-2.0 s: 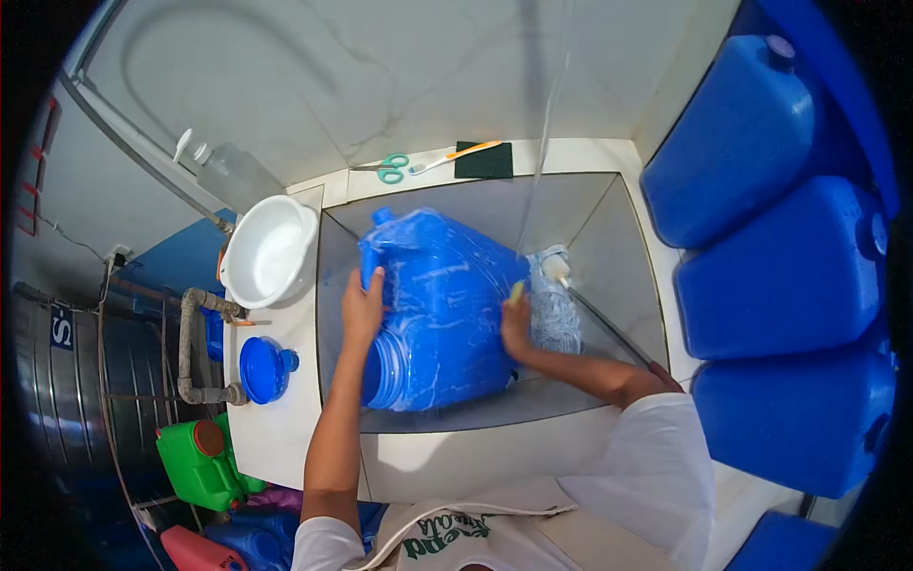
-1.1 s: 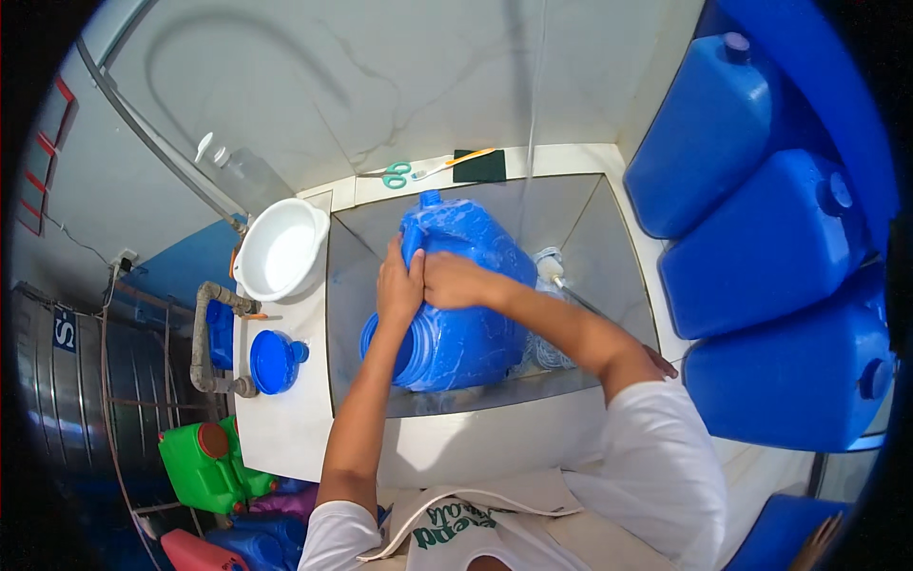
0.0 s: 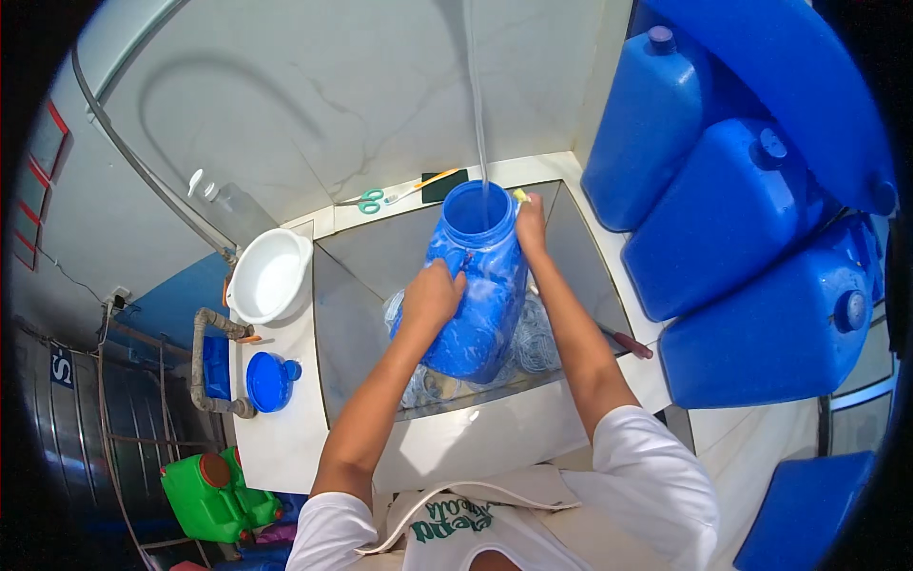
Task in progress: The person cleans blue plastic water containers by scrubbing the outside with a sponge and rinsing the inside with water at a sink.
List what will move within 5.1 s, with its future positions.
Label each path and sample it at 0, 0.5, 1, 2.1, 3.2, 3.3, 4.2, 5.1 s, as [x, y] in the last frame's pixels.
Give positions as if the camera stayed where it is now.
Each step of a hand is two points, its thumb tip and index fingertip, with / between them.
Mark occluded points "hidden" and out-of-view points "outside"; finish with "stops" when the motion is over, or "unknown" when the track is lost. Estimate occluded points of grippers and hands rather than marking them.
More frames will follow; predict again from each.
blue wide-mouth water container: [474, 285] [447, 299] [455, 296] [461, 297] [440, 296] [445, 297] [491, 284] [440, 296]
yellow sponge: [521, 197] [448, 245] [471, 189] [262, 302] stops
left hand: [460, 275]/[441, 278] [436, 269]/[417, 271] [450, 268]/[431, 266] [461, 267]/[443, 263] [415, 277]/[398, 285] [420, 275]/[403, 281] [492, 225]/[489, 207] [405, 265]/[391, 270]
right hand: [519, 202]/[523, 198] [453, 255]/[448, 237] [466, 188]/[450, 191] [474, 176]/[467, 184] [469, 181]/[465, 187] [468, 176]/[462, 182] [461, 175]/[451, 180] [458, 173]/[454, 184]

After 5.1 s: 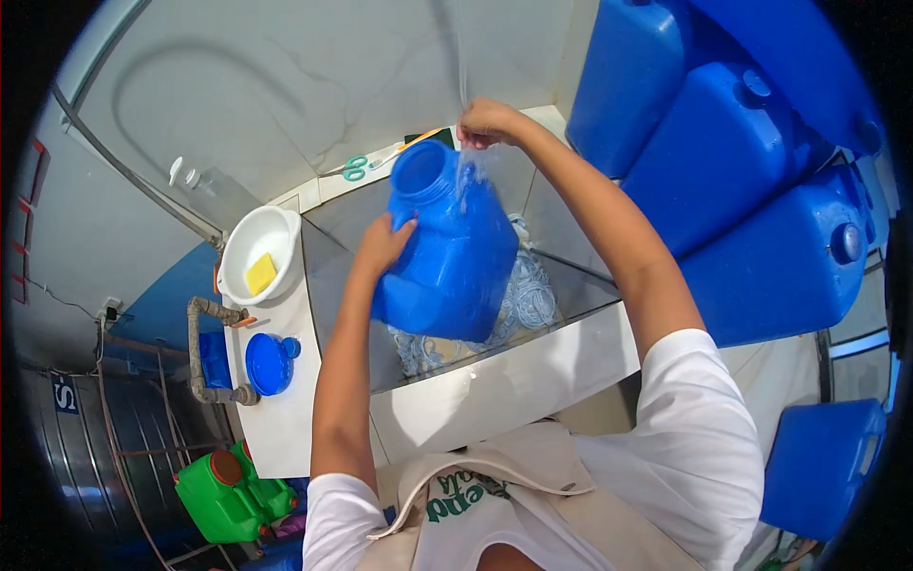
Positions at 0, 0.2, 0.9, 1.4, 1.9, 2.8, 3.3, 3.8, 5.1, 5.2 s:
blue wide-mouth water container: [448, 250] [450, 265] [488, 238] [467, 249] [428, 207] [384, 216] [383, 229] [362, 235] [433, 185] [439, 163]
left hand: [411, 221]/[397, 227] [407, 260]/[393, 259] [488, 176]/[466, 185] [382, 283]/[384, 280] [343, 311]/[370, 301] [284, 340]/[306, 325] [282, 349]/[301, 335] [261, 361]/[283, 347] [307, 121]/[280, 73] [438, 53]/outside
right hand: [461, 126]/[458, 136] [475, 139]/[472, 147] [480, 140]/[478, 138] [475, 211]/[466, 169] [454, 67]/[472, 52] [454, 63]/[481, 63] [439, 80]/[470, 77] [423, 80]/[455, 82] [481, 197]/[475, 187] [474, 200]/[470, 189]

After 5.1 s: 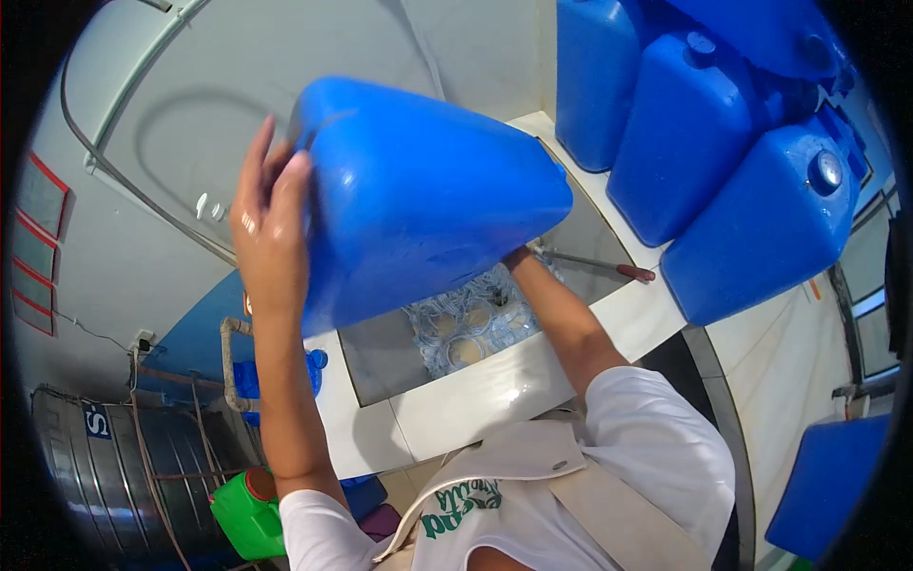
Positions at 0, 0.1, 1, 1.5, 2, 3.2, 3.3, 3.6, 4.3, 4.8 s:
blue wide-mouth water container: [421, 197] [423, 176] [459, 249] [469, 246] [486, 236] [384, 283] [383, 283] [387, 281] [454, 264] [475, 249]
left hand: [294, 152]/[271, 120] [374, 87]/[332, 53] [418, 211]/[398, 201] [446, 216]/[430, 214] [474, 187]/[454, 184] [333, 323]/[320, 333] [334, 324]/[320, 334] [321, 336]/[308, 333] [434, 262]/[417, 257] [458, 198]/[445, 208]
right hand: [476, 205]/[470, 197] [471, 208]/[466, 200] [461, 188]/[455, 162] [455, 155]/[453, 162] [446, 136]/[438, 143] [447, 194]/[453, 202] [447, 195]/[454, 203] [451, 199]/[457, 204] [449, 146]/[449, 150] [463, 187]/[461, 177]

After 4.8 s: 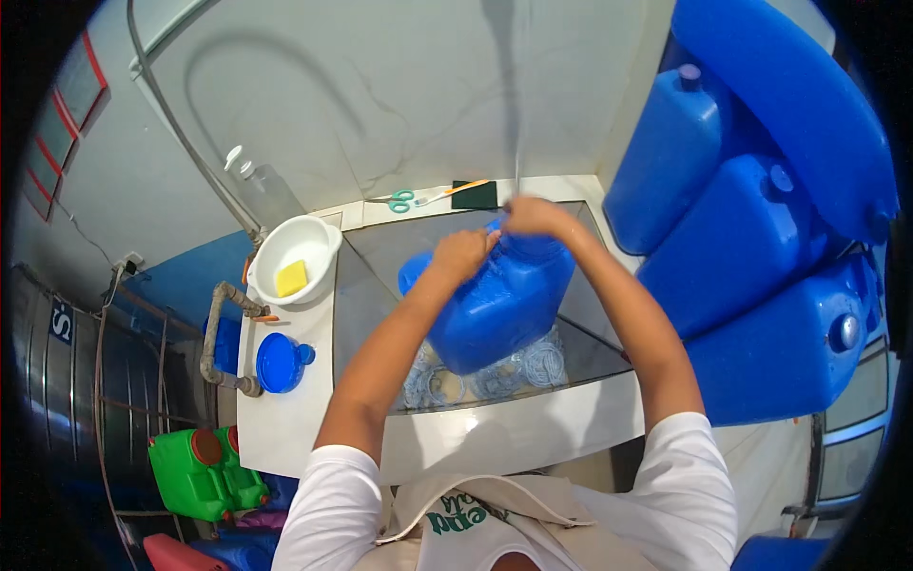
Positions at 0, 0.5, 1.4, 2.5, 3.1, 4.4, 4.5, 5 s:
blue wide-mouth water container: [495, 297] [473, 305] [418, 259] [526, 193] [578, 219] [559, 226] [559, 223] [550, 206]
orange valve lever: [268, 318] [268, 318] [268, 318] hidden hidden [236, 301] [232, 300] [250, 309]
left hand: [496, 242]/[477, 246] [368, 315]/[376, 317] [307, 356]/[327, 346] [253, 290]/[256, 286] [236, 288]/[240, 290] [246, 295]/[238, 288] [238, 301]/[230, 296] [265, 293]/[263, 281]
right hand: [503, 232]/[503, 220] [483, 244]/[480, 206] [509, 101]/[524, 106] [503, 279]/[512, 261] [507, 297]/[518, 274] [524, 295]/[514, 275] [503, 299]/[502, 278] [507, 292]/[511, 270]

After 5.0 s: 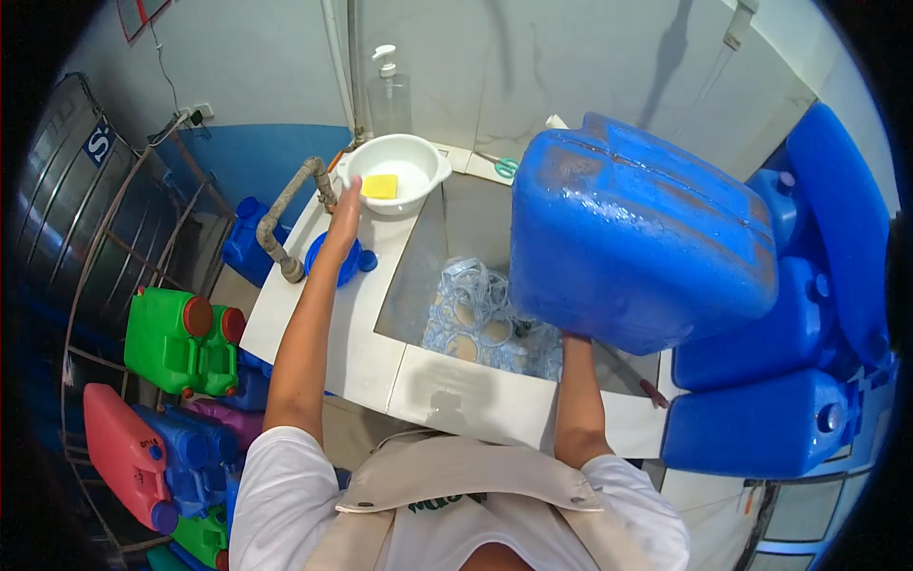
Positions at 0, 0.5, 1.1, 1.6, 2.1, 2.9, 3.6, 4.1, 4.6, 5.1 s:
blue wide-mouth water container: [639, 236] [647, 230] [596, 272] [597, 316] [604, 329] [591, 308] [583, 305] [593, 328] [585, 343] [585, 343]
large round blue lid: [332, 260] [332, 260] [332, 260] [332, 260] [332, 260] [332, 260] [332, 260] [332, 260] [536, 233] [598, 259]
small blue screw cap: [367, 261] [367, 261] [461, 235] [534, 218] [608, 245] [539, 265] [532, 265] [544, 303] [546, 333] [546, 333]
orange valve lever: [341, 193] [357, 210] stops
left hand: [371, 184]/[366, 175] [444, 189]/[456, 179] [373, 268]/[383, 253] [529, 217]/[528, 215] [606, 238]/[606, 239] [543, 259]/[516, 270] [531, 276]/[529, 264] [440, 266]/[431, 253] [529, 239]/[525, 240] [592, 230]/[600, 240]
right hand: [573, 289]/[583, 273] [602, 294]/[593, 284] [671, 326]/[665, 307] [616, 311]/[622, 292] [588, 326]/[597, 315] [580, 295]/[589, 288] [574, 295]/[582, 286] [600, 335]/[600, 321] [629, 213]/[622, 224] [616, 209]/[608, 212]

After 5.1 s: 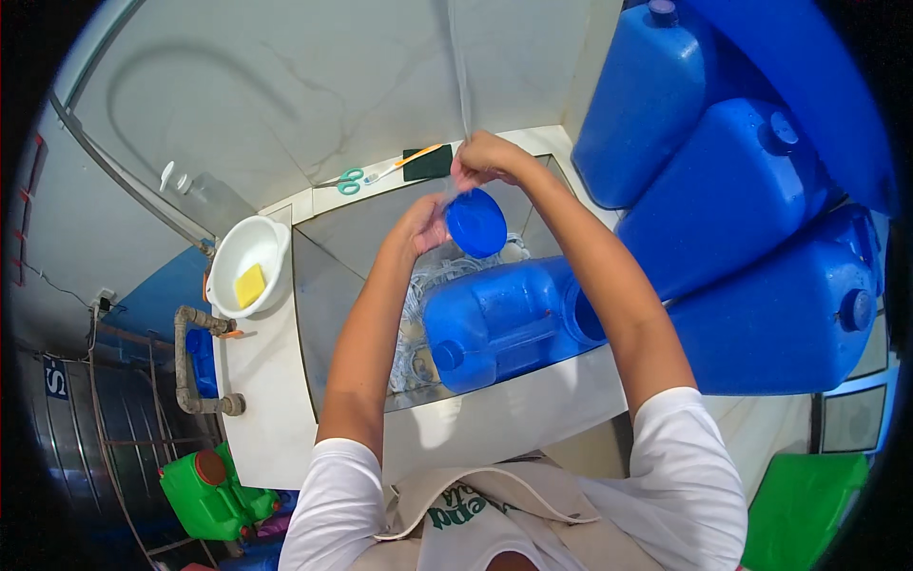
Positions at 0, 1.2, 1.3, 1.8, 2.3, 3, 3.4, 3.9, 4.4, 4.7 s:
blue wide-mouth water container: [511, 323] [503, 322] [489, 322] [437, 323] [435, 321] [455, 298] [475, 294] [446, 304] [347, 318] [166, 391]
large round blue lid: [475, 223] [469, 153] [452, 171] [447, 180] [464, 169] [521, 233] [531, 240] [486, 249] [299, 259] [64, 439]
small blue screw cap: [448, 355] [398, 360] [394, 360] [340, 365] [340, 365] [358, 336] [388, 334] [355, 351] hidden hidden
left hand: [452, 196]/[467, 200] [512, 345]/[512, 326] [480, 345]/[479, 326] [413, 341]/[402, 334] [410, 338]/[398, 332] [438, 298]/[428, 291] [472, 292]/[465, 288] [428, 297]/[421, 295] [289, 359]/[283, 346] [127, 482]/[132, 479]
right hand: [459, 160]/[453, 170] [475, 200]/[453, 189] [474, 206]/[451, 197] [478, 214]/[454, 209] [479, 204]/[457, 193] [537, 188]/[533, 181] [496, 255]/[501, 208] [499, 237]/[512, 209] [522, 218]/[486, 238] [410, 244]/[387, 245]

